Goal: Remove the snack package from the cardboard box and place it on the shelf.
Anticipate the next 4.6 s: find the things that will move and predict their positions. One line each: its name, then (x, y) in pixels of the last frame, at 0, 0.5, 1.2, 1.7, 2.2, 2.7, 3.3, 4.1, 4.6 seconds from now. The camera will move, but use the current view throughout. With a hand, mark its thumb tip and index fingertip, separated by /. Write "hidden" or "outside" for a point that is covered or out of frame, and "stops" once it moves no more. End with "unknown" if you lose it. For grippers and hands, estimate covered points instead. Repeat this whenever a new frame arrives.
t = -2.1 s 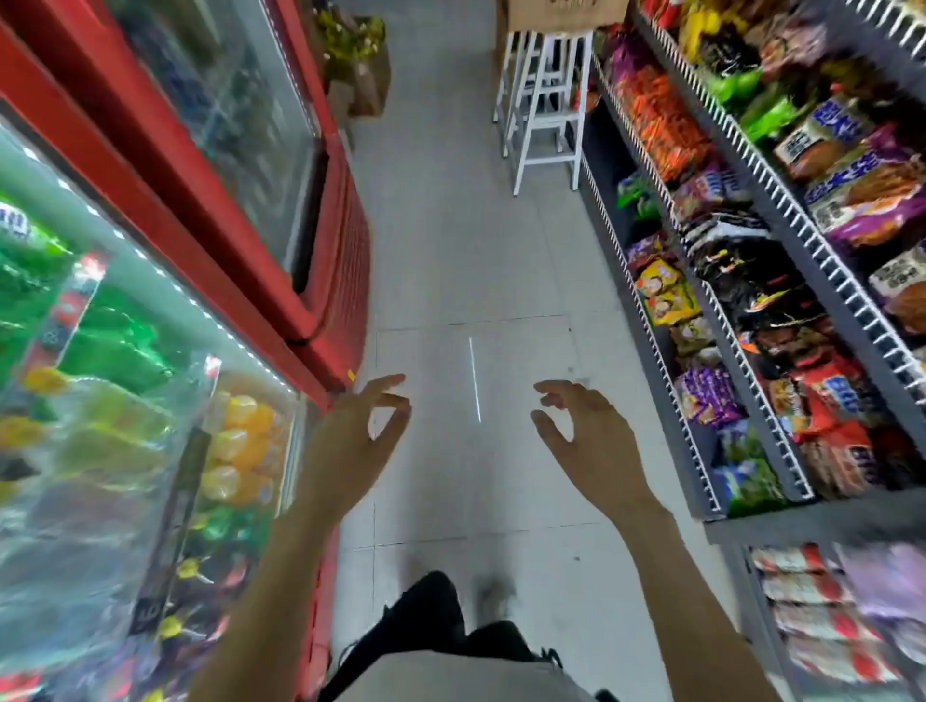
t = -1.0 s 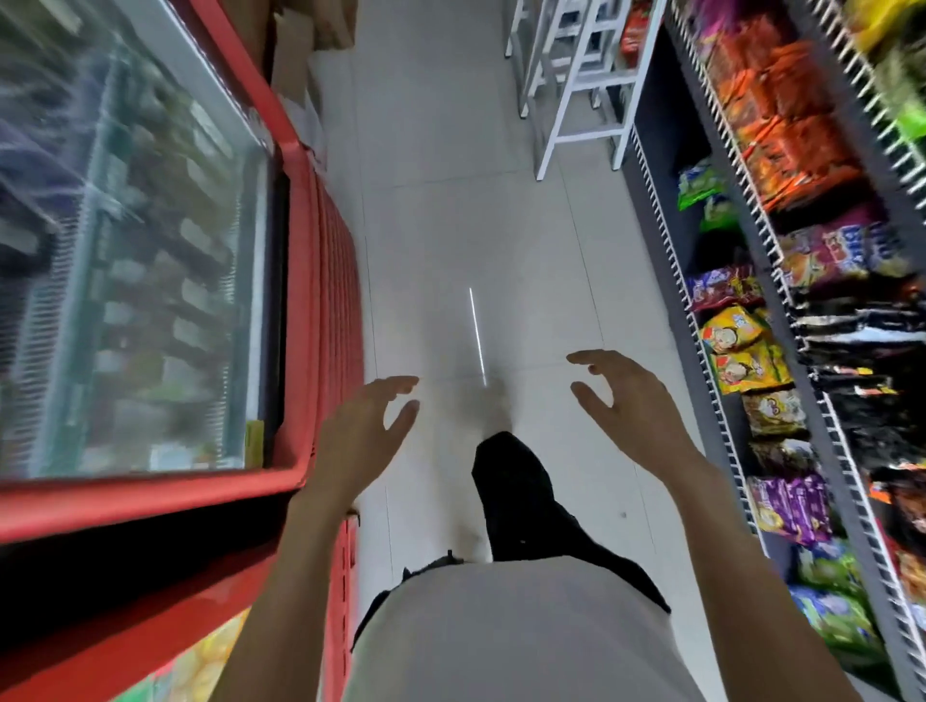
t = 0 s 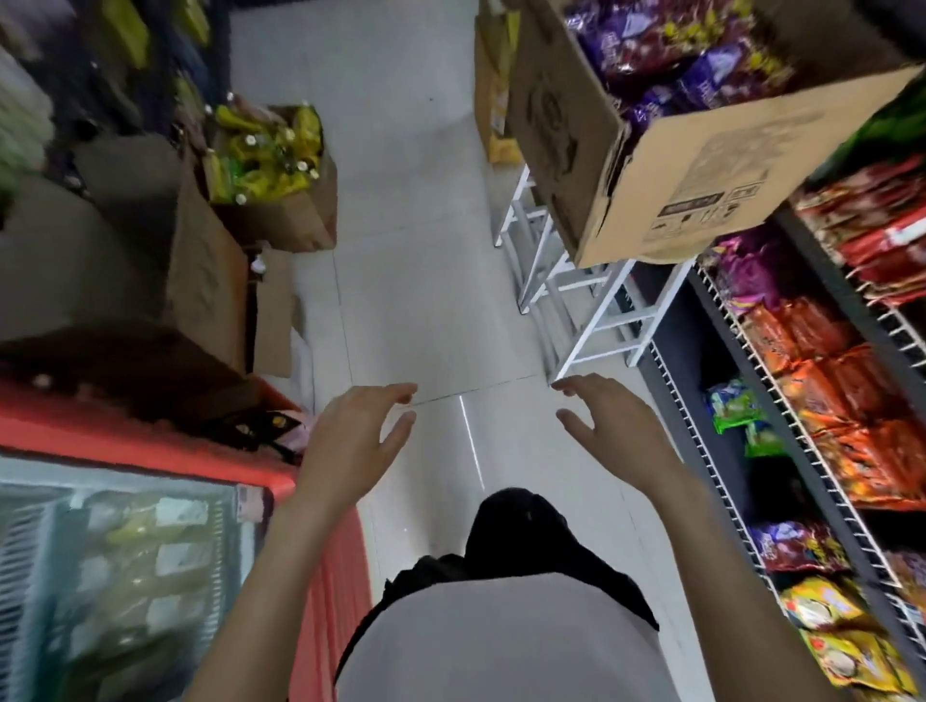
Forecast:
red and purple snack packet: hidden (641, 28) (641, 28) (641, 28) (641, 28) (640, 27) outside outside outside
red and purple snack packet: hidden hidden (688, 38) (688, 38) (688, 38) (690, 33) outside outside outside
left hand: (414, 409)/(416, 388) (450, 151)/(456, 138) outside outside outside (690, 10)/(705, 6) outside outside outside
right hand: (561, 409)/(554, 384) (533, 172)/(523, 162) outside (651, 40)/(688, 22) (671, 22)/(718, 30) (646, 39)/(689, 39) outside outside outside

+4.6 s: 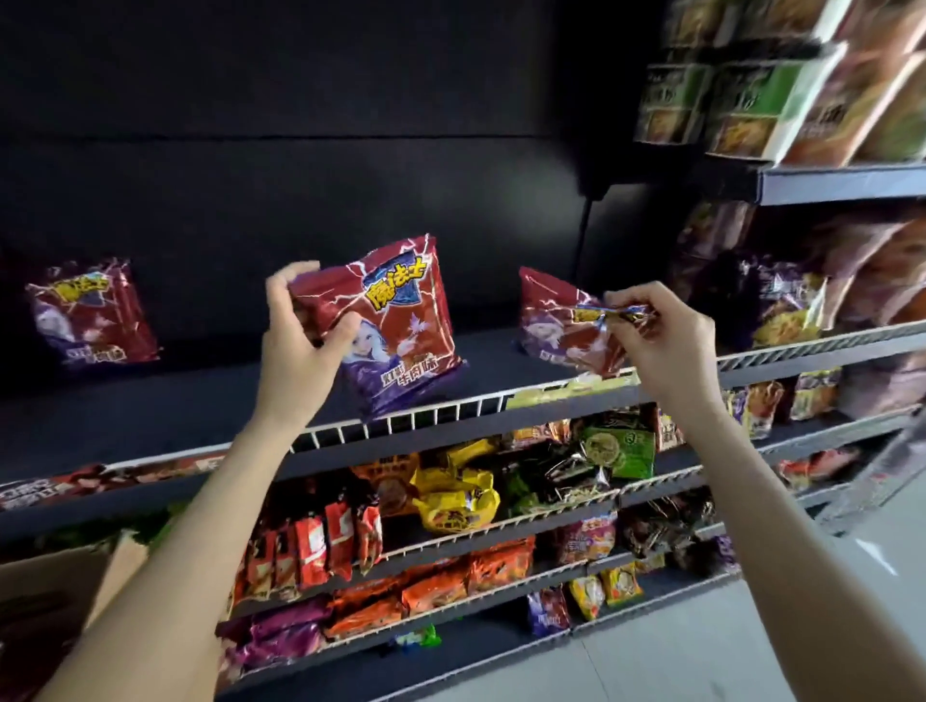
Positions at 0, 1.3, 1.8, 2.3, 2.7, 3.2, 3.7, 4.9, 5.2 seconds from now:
red and purple snack packet: (576, 326) (646, 356) stops
red and purple snack packet: (383, 324) (642, 331) (626, 334) stops
red and purple snack packet: hidden hidden hidden hidden outside outside outside (529, 342) (597, 278)
red and purple snack packet: hidden hidden hidden hidden hidden outside outside (384, 383) (487, 313)
left hand: (358, 314)/(321, 268) (617, 340)/(623, 336) (626, 334)/(622, 325) (416, 553)/(408, 534) outside outside outside (337, 373)/(304, 364) (440, 309)/(420, 300)
right hand: (611, 319)/(608, 300) (663, 362)/(661, 347) (687, 341)/(676, 330) (487, 486)/(465, 476) outside outside outside (548, 346)/(542, 337) (610, 288)/(603, 264)

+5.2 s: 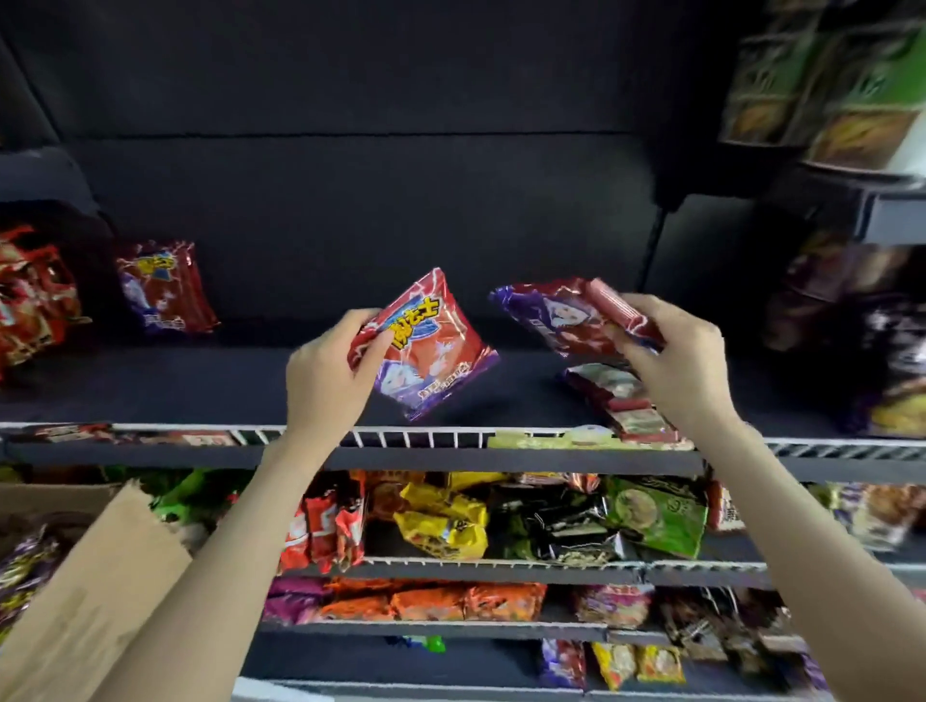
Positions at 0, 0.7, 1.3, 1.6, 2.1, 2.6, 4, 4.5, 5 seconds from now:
red and purple snack packet: (576, 318) (630, 360) stops
red and purple snack packet: (424, 344) (627, 319) (631, 330) (625, 336) stops
red and purple snack packet: hidden hidden hidden hidden hidden outside outside outside (376, 496)
red and purple snack packet: hidden hidden hidden hidden outside outside outside outside (230, 479)
left hand: (389, 329)/(377, 317) (605, 309)/(608, 301) (609, 319)/(619, 310) (468, 379)/(465, 393) outside outside outside outside (214, 472)/(181, 434)
right hand: (614, 330)/(610, 298) (638, 379)/(628, 354) (662, 319)/(662, 308) (521, 374)/(522, 373) (194, 641)/(207, 637) outside outside outside/(1, 531) (420, 481)/(442, 460)

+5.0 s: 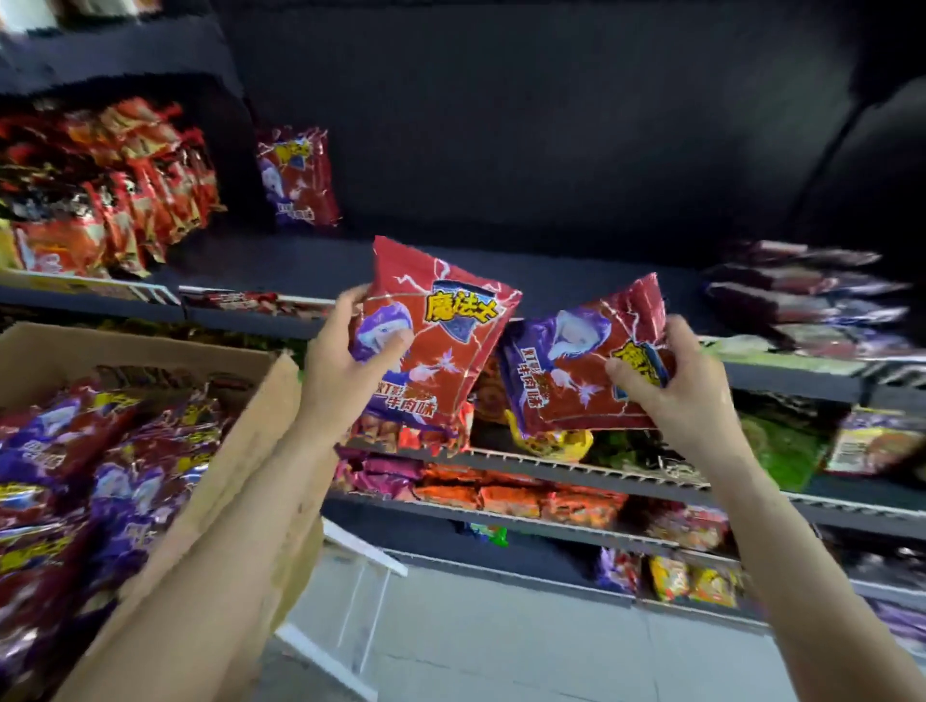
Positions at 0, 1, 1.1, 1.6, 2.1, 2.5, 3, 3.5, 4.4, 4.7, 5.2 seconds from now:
red and purple snack packet: (586, 359) (804, 217) (800, 215) (819, 216) stops
red and purple snack packet: (428, 336) (756, 125) (780, 137) (839, 200) (827, 191) stops
red and purple snack packet: hidden hidden hidden hidden hidden hidden (71, 422) (71, 422) (46, 440) (24, 393) (246, 272)
red and purple snack packet: hidden hidden hidden hidden hidden hidden hidden (19, 589) outside outside (78, 307)
left hand: (410, 330)/(382, 291) (718, 137)/(687, 110) (745, 144)/(712, 112) (792, 206)/(785, 198) (793, 195)/(793, 184) (625, 360)/(621, 352) (205, 524)/(206, 506) (12, 539)/outside outside/(2, 529) outside (83, 324)/(65, 298)
right hand: (605, 359)/(629, 341) (825, 248)/(805, 225) (817, 249)/(802, 227) (824, 255)/(812, 225) (853, 226)/(844, 207) (696, 337)/(698, 333) (383, 438)/(368, 438) (110, 416)/(110, 389) (71, 430)/(86, 403) (66, 387)/(71, 355) (297, 286)/(303, 271)

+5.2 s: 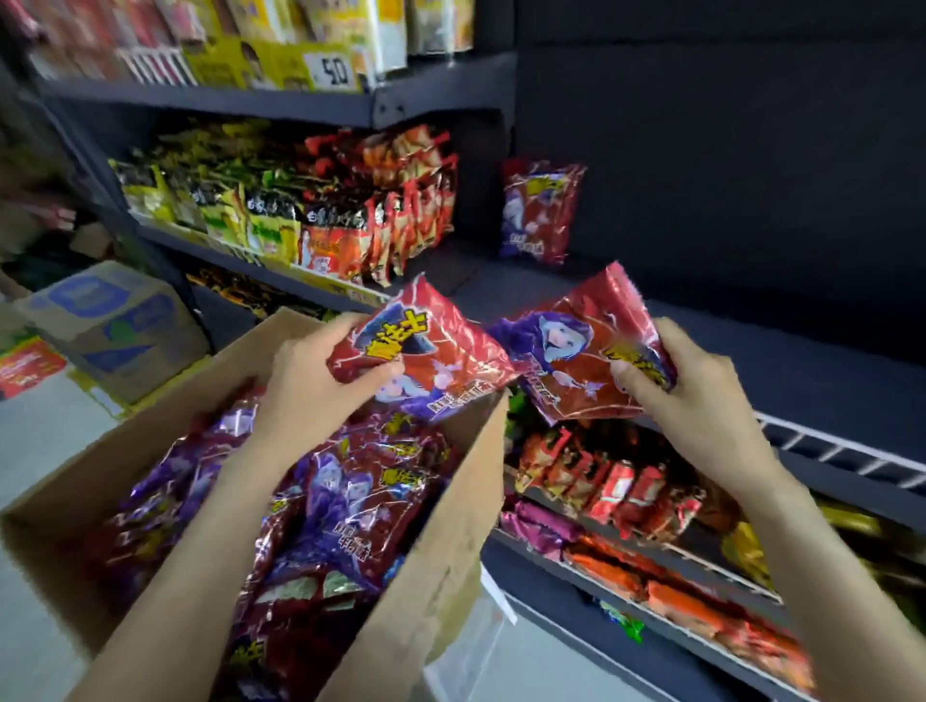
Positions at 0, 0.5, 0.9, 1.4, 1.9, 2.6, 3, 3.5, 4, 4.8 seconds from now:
red and purple snack packet: (586, 347) outside outside outside outside outside outside hidden hidden hidden
red and purple snack packet: (422, 355) outside outside outside outside outside outside hidden hidden hidden
red and purple snack packet: (362, 507) (362, 507) (362, 507) (362, 507) (362, 507) (362, 507) (362, 507) (362, 507) (362, 507) (381, 513)
left hand: (407, 364)/(388, 330) (883, 362)/(851, 323) outside outside outside outside outside (610, 640)/(607, 607) (210, 560)/(224, 517) (327, 461)/(330, 415)
right hand: (610, 362)/(617, 346) outside outside outside outside outside outside (783, 628)/(757, 605) (353, 519)/(343, 478) (378, 513)/(380, 437)

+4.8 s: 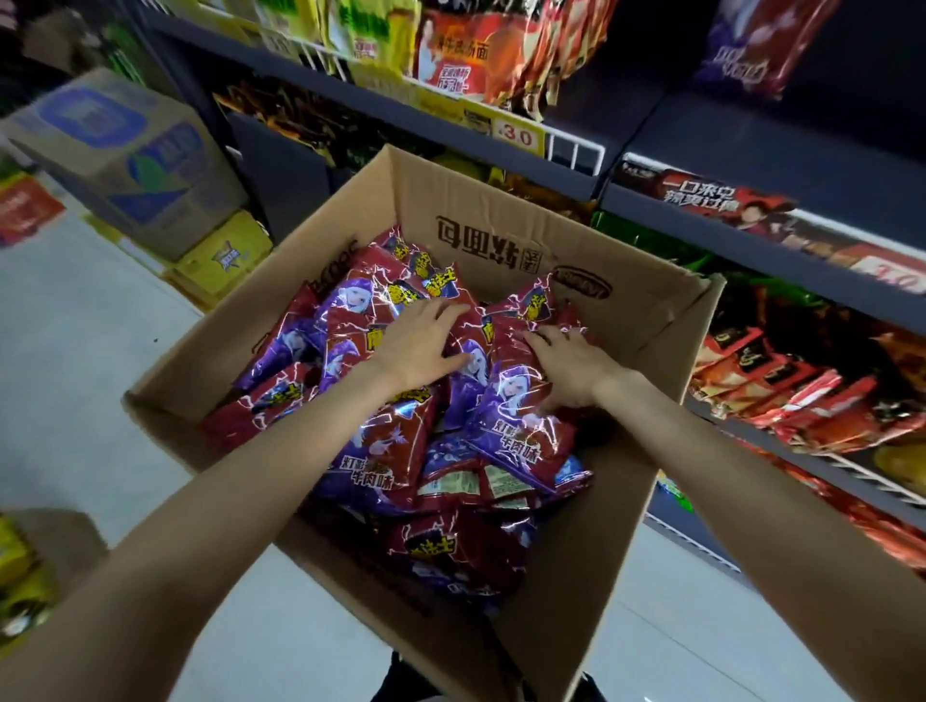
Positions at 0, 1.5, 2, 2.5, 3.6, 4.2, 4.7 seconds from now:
red and purple snack packet: (524, 408) (817, 68) (706, 128) (724, 148) (687, 153) stops
red and purple snack packet: (463, 355) (512, 147) outside (771, 89) (717, 125) stops
red and purple snack packet: hidden (492, 356) (492, 356) (492, 356) (492, 356) (472, 320) (453, 149)
red and purple snack packet: hidden (551, 359) (551, 359) (551, 359) (551, 359) (553, 343) (664, 241)
left hand: (473, 352)/(467, 297) (479, 87)/(482, 57) outside (733, 53)/(761, 46) (479, 324)/(473, 272) (452, 312)/(465, 275) (436, 161)/(428, 101)
right hand: (535, 411)/(524, 325) (876, 79)/outside (765, 146)/(756, 113) (729, 182)/(748, 150) (542, 316)/(525, 267) (559, 306)/(551, 290) (701, 210)/(724, 205)

